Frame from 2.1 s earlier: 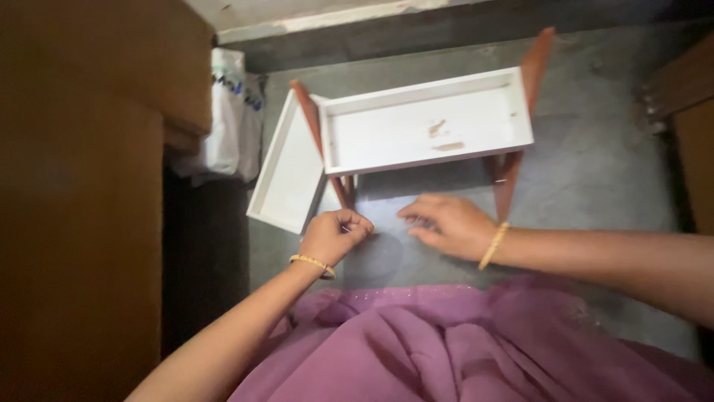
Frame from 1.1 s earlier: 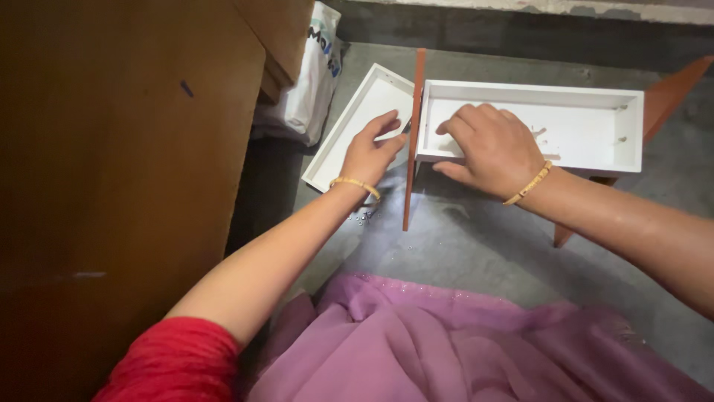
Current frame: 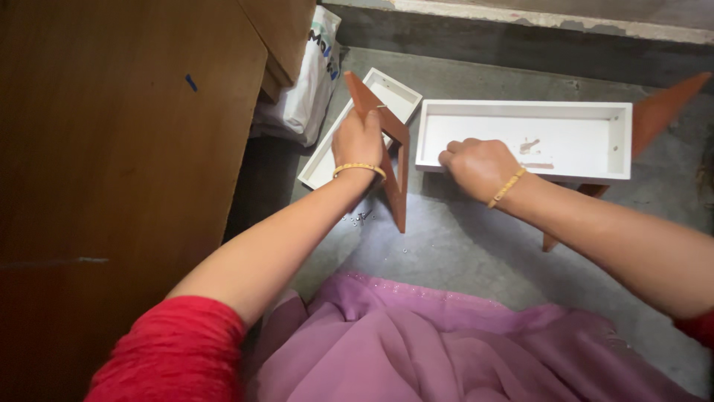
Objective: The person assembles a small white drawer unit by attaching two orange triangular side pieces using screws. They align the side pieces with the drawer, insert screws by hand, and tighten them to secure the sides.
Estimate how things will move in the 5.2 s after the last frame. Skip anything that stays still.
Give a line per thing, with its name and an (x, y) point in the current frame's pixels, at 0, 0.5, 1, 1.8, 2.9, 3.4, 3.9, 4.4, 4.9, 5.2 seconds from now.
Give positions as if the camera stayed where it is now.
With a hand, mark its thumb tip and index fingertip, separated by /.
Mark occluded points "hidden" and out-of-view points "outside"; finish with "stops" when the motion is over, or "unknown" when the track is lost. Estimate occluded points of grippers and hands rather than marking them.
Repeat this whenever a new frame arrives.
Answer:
white drawer tray with scuff marks: (523, 140) (498, 146) (478, 147) (475, 141) (475, 141) (475, 141) (475, 141) (475, 141) (479, 142) (482, 145)
orange triangular side piece: (385, 140) (359, 138) (357, 133) (461, 210) (493, 210) (471, 217) (465, 223) (471, 240) stops
orange triangular side piece: (636, 145) (636, 145) (636, 145) (636, 145) (636, 145) (636, 145) (636, 145) (636, 145) (578, 149) (589, 148)
left hand: (373, 111)/(370, 114) (343, 104)/(340, 107) (340, 101)/(338, 105) (359, 90)/(377, 83) (389, 125)/(406, 119) (363, 202)/(371, 202) (357, 213)/(363, 212) (421, 182)/(415, 175) (485, 173)/(500, 163) (495, 178)/(503, 173)
right hand: (457, 168)/(455, 168) (430, 180)/(431, 180) (416, 183)/(419, 181) (397, 233)/(436, 67) (410, 258)/(381, 145) (421, 247)/(404, 179) (430, 246)/(413, 195) (495, 173)/(500, 171) (560, 135)/(575, 116) (573, 130)/(578, 130)

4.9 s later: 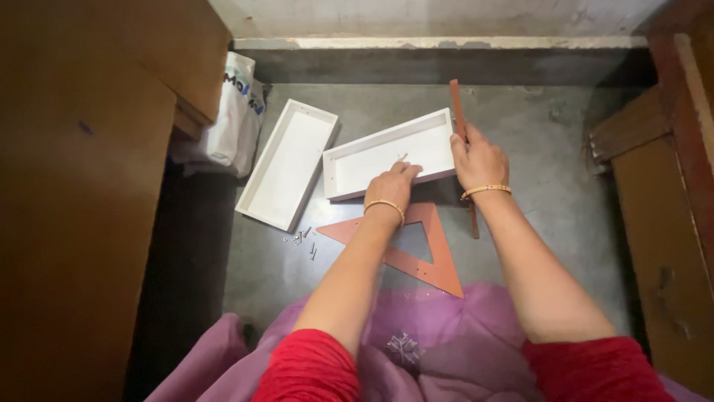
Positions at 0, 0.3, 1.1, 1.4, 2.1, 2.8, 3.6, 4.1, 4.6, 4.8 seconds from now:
white drawer tray with scuff marks: (390, 155) (391, 157) (282, 172) (263, 181) stops
orange triangular side piece: (463, 151) (474, 147) (482, 145) (461, 135) (361, 262) (366, 212) (464, 172) (351, 206) (301, 176) (300, 175)
left hand: (405, 181)/(416, 170) (413, 184)/(419, 179) (315, 175)/(317, 171) (368, 151)/(353, 134) (335, 201)/(352, 198) (302, 229)/(311, 228) (387, 213)/(374, 201) (351, 156)/(342, 144) (294, 142)/(283, 126) (277, 139)/(268, 123)
right hand: (455, 140)/(466, 122) (465, 135)/(471, 134) (488, 137)/(492, 138) (478, 121)/(483, 120) (348, 198)/(343, 200) (400, 147)/(393, 147) (517, 137)/(524, 133) (402, 170)/(403, 163) (398, 263)/(396, 244) (402, 255)/(406, 230)

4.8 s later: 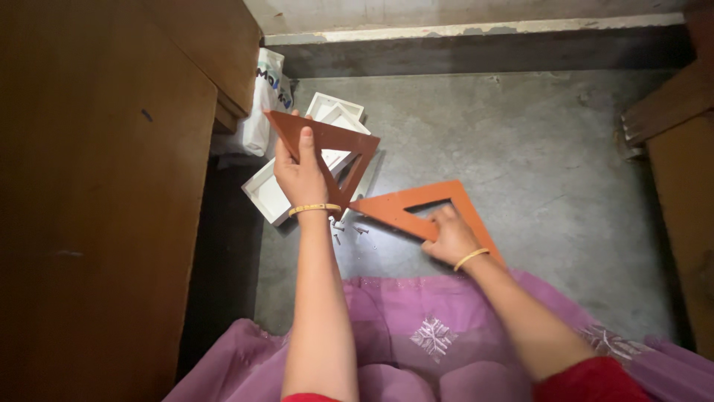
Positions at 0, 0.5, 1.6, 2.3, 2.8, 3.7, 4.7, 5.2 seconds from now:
white drawer tray with scuff marks: (284, 179) (284, 179) (284, 179) (284, 179) (284, 179) (331, 138) (508, 155) (567, 253)
orange triangular side piece: (433, 218) (508, 186) (516, 193) stops
orange triangular side piece: (335, 159) (345, 162) (394, 164) (395, 187) (391, 177) (281, 119) (311, 129) (296, 156)
small metal screw: hidden hidden hidden (403, 191) (410, 173) (275, 110) (319, 100) (328, 113)
left hand: (306, 128)/(297, 113) (318, 140)/(307, 122) (384, 180)/(384, 158) (395, 212)/(399, 197) (393, 205)/(399, 176) (265, 116)/(258, 119) (303, 98)/(296, 99) (304, 120)/(297, 109)
right hand: (426, 242)/(429, 219) (490, 204)/(501, 184) (431, 137)/(427, 131) (406, 189)/(405, 183) (412, 169)/(411, 161) (341, 154)/(345, 165) (440, 90)/(457, 69) (441, 127)/(468, 84)

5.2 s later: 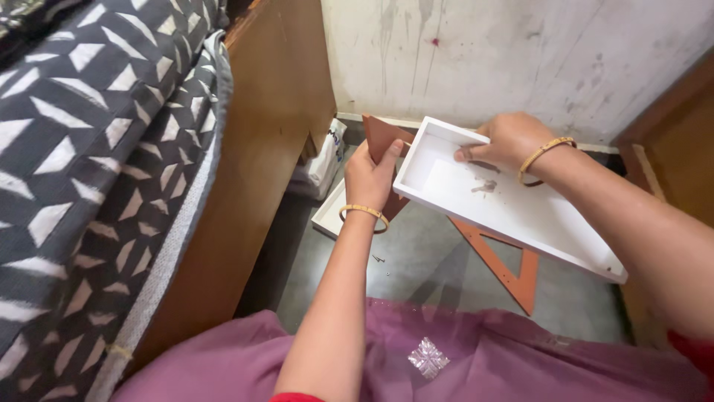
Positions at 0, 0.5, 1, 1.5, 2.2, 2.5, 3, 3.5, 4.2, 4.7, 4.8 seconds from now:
white drawer tray with scuff marks: (513, 199) (529, 206) (518, 204) (510, 209) (470, 235) (453, 238) (445, 240) (448, 218) (463, 234) (452, 243) (451, 244)
orange triangular side piece: (386, 162) (385, 171) (383, 175) (391, 192) (397, 227) (408, 209) (433, 179) (441, 175) (458, 190) stops
small metal screw: (407, 143) hidden hidden hidden hidden hidden hidden hidden hidden (455, 227) (456, 224)
left hand: (398, 142)/(390, 141) (397, 148)/(390, 149) (394, 154)/(390, 152) (399, 174)/(397, 171) (407, 235)/(400, 214) (409, 217)/(411, 197) (444, 208)/(454, 194) (448, 211)/(460, 200) (454, 227)/(458, 221) (428, 226)/(418, 199) (418, 233)/(403, 208)
right hand: (459, 161)/(473, 149) (461, 163)/(476, 153) (453, 167)/(472, 158) (449, 179)/(468, 170) (439, 222)/(449, 216) (444, 219)/(451, 215) (462, 225)/(466, 217) (470, 219)/(472, 190) (477, 186)/(468, 190) (466, 189)/(463, 197) (467, 186)/(464, 195)

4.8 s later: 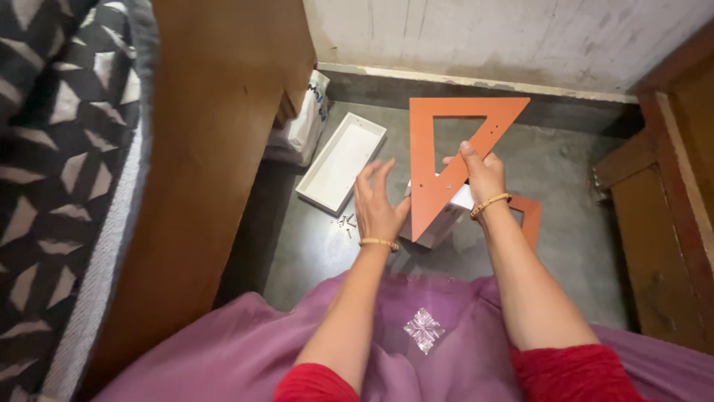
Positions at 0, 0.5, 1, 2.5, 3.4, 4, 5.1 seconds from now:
white drawer tray with scuff marks: (446, 217) (442, 215) (441, 219) (436, 192) (427, 187) (430, 194) (431, 207)
orange triangular side piece: (455, 145) (458, 143) (463, 142) (455, 131) (449, 133) (447, 137) (455, 129)
small metal screw: (451, 185) (446, 186) (449, 185) (453, 171) (449, 177) (445, 177) hidden
left hand: (408, 197)/(390, 169) (396, 177)/(427, 180) (391, 167)/(433, 184) (431, 178)/(438, 173) (425, 185)/(434, 185) (423, 183)/(429, 177) (412, 177)/(409, 175)
right hand: (465, 142)/(460, 151) (469, 145)/(464, 152) (474, 146)/(471, 155) (440, 229)/(439, 238) (356, 230)/(360, 227) (475, 236)/(474, 240) (428, 167)/(428, 166)

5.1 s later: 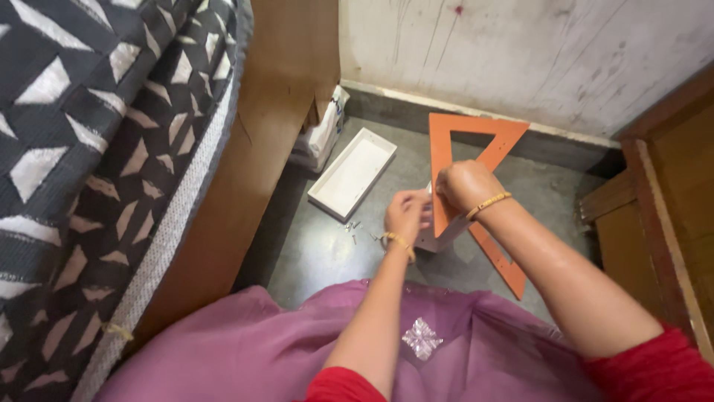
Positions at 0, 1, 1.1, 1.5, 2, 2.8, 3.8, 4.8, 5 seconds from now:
white drawer tray with scuff marks: (437, 227) (440, 226) (439, 227) (438, 230) (448, 225) (464, 218) (449, 158) (462, 183) (474, 189)
orange triangular side piece: (466, 156) (471, 159) (472, 157) (471, 156) (468, 158) (423, 157) (386, 205) (379, 204) (391, 200)
left hand: (423, 197)/(419, 196) (433, 203)/(431, 181) (433, 204)/(431, 182) (439, 201)/(427, 171) (443, 197)/(463, 169) (430, 190)/(442, 159) (386, 200)/(368, 181) (391, 213)/(383, 194) (401, 213)/(396, 193)
right hand: (441, 187)/(441, 187) (446, 191)/(442, 189) (445, 194)/(438, 186) (448, 196)/(447, 182) (482, 198)/(486, 180) (471, 191)/(472, 181) (400, 258)/(397, 255) (393, 271)/(396, 271) (423, 256)/(416, 258)

